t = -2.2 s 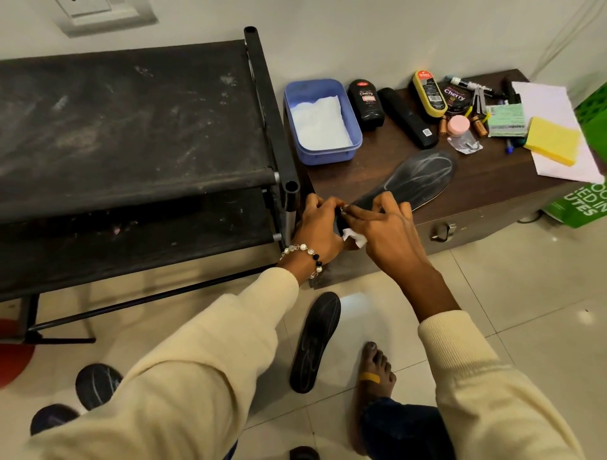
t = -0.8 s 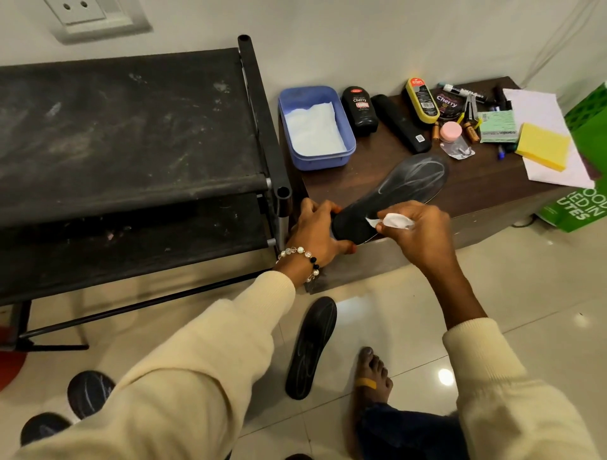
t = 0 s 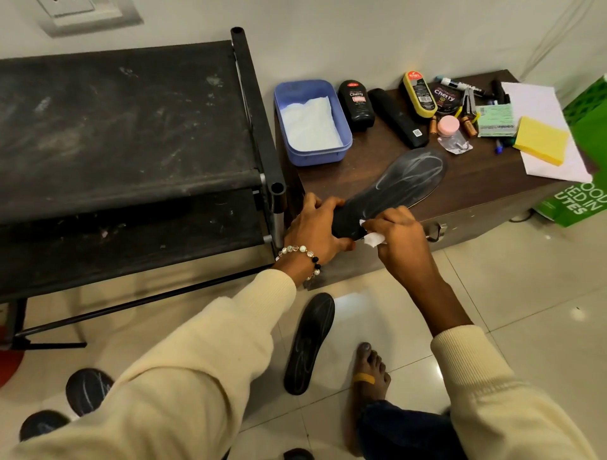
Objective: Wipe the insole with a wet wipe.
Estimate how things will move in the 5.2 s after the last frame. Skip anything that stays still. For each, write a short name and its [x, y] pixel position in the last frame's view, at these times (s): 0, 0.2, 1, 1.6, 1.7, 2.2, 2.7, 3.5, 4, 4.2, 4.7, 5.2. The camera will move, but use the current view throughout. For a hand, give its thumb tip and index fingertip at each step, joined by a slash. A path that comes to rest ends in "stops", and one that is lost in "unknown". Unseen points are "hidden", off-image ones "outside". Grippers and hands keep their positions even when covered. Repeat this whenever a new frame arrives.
crumpled white wet wipe: [373, 237] [379, 230] [358, 230] [357, 219] [343, 227] [362, 208] [341, 221] [354, 226] [386, 221] [409, 205] [389, 225] [389, 218]
left hand: [355, 243]/[340, 200] [354, 243]/[340, 201] [355, 243]/[340, 201] [355, 243]/[336, 204] [352, 242]/[334, 206] [354, 243]/[331, 207] [345, 238]/[328, 211] [355, 240]/[331, 209] [355, 240]/[332, 209] [358, 240]/[333, 205] [363, 236]/[345, 199] [357, 240]/[336, 200]
right hand: [381, 250]/[371, 231] [386, 241]/[379, 225] [365, 239]/[357, 222] [360, 229]/[354, 213] [348, 240]/[343, 224] [362, 211]/[363, 201] [337, 221]/[341, 219] [345, 223]/[350, 222] [375, 218]/[380, 214] [396, 202]/[401, 194] [392, 224]/[380, 208] [389, 214]/[383, 201]

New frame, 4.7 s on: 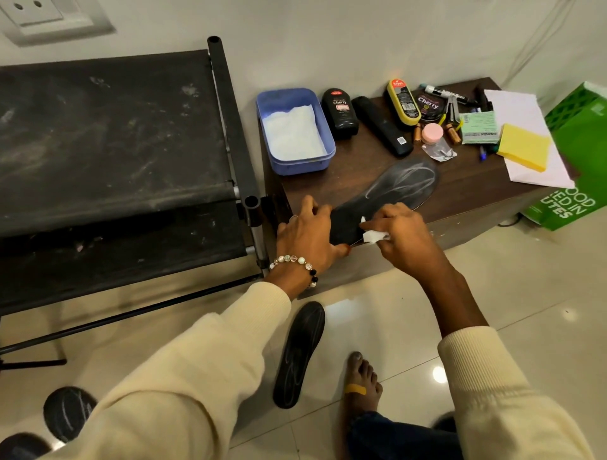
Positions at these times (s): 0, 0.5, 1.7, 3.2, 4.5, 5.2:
black insole with chalky marks: [376, 202] [371, 206] stops
crumpled white wet wipe: [374, 234] [373, 227] [361, 214] [339, 227] [360, 240] [375, 233]
left hand: [347, 246]/[329, 208] [342, 250]/[319, 209] [339, 252]/[318, 212] [338, 252]/[310, 191] [340, 250]/[321, 207] [339, 252]/[321, 207]
right hand: [376, 233]/[364, 217] [373, 223]/[368, 210] [366, 211]/[362, 204] [345, 228]/[332, 220] [360, 233]/[347, 227] [370, 233]/[365, 228]

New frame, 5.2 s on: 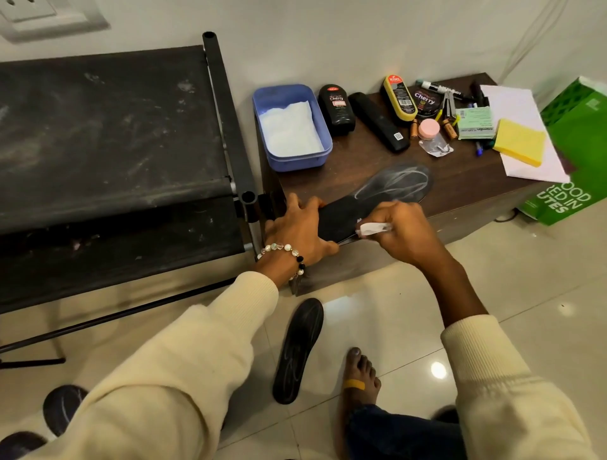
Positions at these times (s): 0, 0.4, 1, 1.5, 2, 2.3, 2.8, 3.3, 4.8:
crumpled white wet wipe: [373, 229] [367, 216] [361, 219] [361, 222] [348, 222] [362, 212] [355, 207] [347, 214] [360, 222]
left hand: [337, 248]/[319, 203] [339, 245]/[324, 201] [338, 245]/[324, 202] [336, 244]/[321, 200] [344, 240]/[327, 210] [342, 242]/[326, 210] [342, 242]/[325, 212] [342, 242]/[326, 214] [343, 239]/[327, 207]
right hand: [368, 228]/[363, 224] [360, 213]/[352, 205] [366, 215]/[357, 202] [365, 219]/[355, 206] [355, 224]/[344, 213] [371, 212]/[362, 199] [366, 208]/[355, 194] [356, 213]/[341, 198] [368, 218]/[354, 204]

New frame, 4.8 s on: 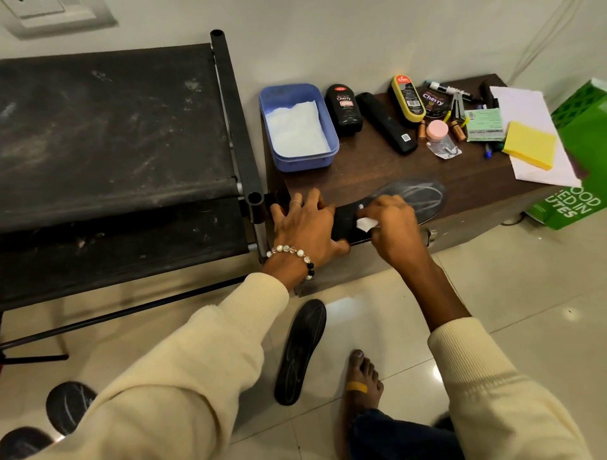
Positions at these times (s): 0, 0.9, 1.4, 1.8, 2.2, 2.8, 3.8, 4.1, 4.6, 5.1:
crumpled white wet wipe: [366, 224] [392, 229] [393, 223] [350, 226] [399, 223] [401, 223] [399, 228] [387, 235] [387, 223] [391, 221]
left hand: [348, 241]/[333, 208] [348, 238]/[331, 205] [348, 238]/[333, 205] [350, 237]/[335, 205] [348, 239]/[332, 202] [348, 238]/[332, 204] [349, 227]/[337, 195] stops
right hand: [374, 220]/[360, 206] [396, 227]/[385, 216] [400, 223]/[388, 212] [357, 236]/[348, 222] [400, 229]/[383, 214] [409, 223]/[393, 215] [401, 228]/[387, 217] [388, 233]/[369, 219] [397, 217]/[378, 208] [397, 221]/[377, 206]

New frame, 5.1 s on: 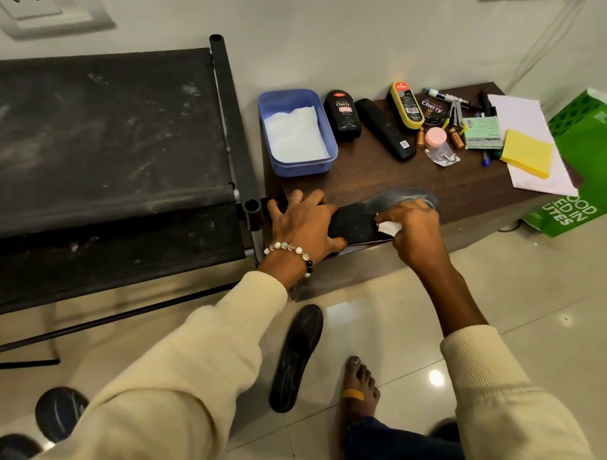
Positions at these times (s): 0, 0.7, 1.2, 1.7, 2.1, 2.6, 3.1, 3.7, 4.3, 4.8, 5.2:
crumpled white wet wipe: [389, 228] [395, 212] [360, 235] [376, 224] [379, 224] [358, 225] [366, 223] [375, 229] [353, 239] [356, 242] [361, 246]
right hand: [395, 228]/[375, 213] [384, 202]/[390, 192] [373, 237]/[356, 230] [388, 224]/[379, 207] [392, 223]/[380, 212] [363, 225]/[355, 196] [373, 224]/[366, 190] [381, 224]/[375, 200] [367, 239]/[352, 219] [371, 245]/[357, 223] [369, 244]/[355, 222]

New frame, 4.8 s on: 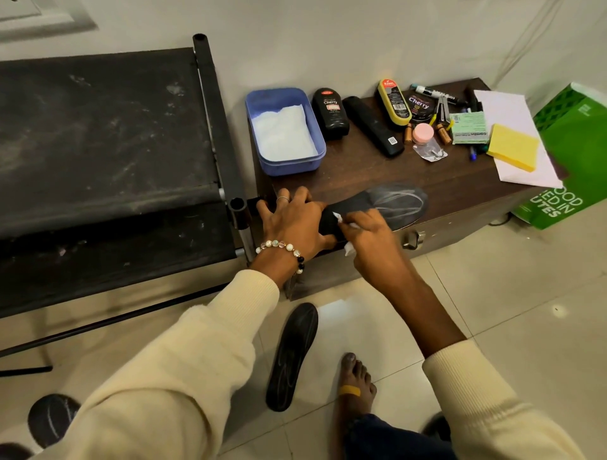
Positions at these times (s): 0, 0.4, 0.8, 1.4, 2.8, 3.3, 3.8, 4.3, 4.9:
crumpled white wet wipe: [346, 239] [352, 242] [348, 245] [383, 240] [377, 242] [372, 231] [388, 221] [415, 207] [390, 228]
left hand: [338, 235]/[326, 204] [338, 235]/[325, 202] [339, 237]/[324, 203] [338, 237]/[324, 206] [351, 237]/[333, 198] stops
right hand: [361, 241]/[347, 220] [359, 241]/[345, 218] [362, 253]/[347, 238] [394, 245]/[382, 223] [385, 246]/[374, 229] [377, 228]/[371, 212] [392, 220]/[392, 207] [408, 202]/[428, 192] [400, 225]/[389, 209]

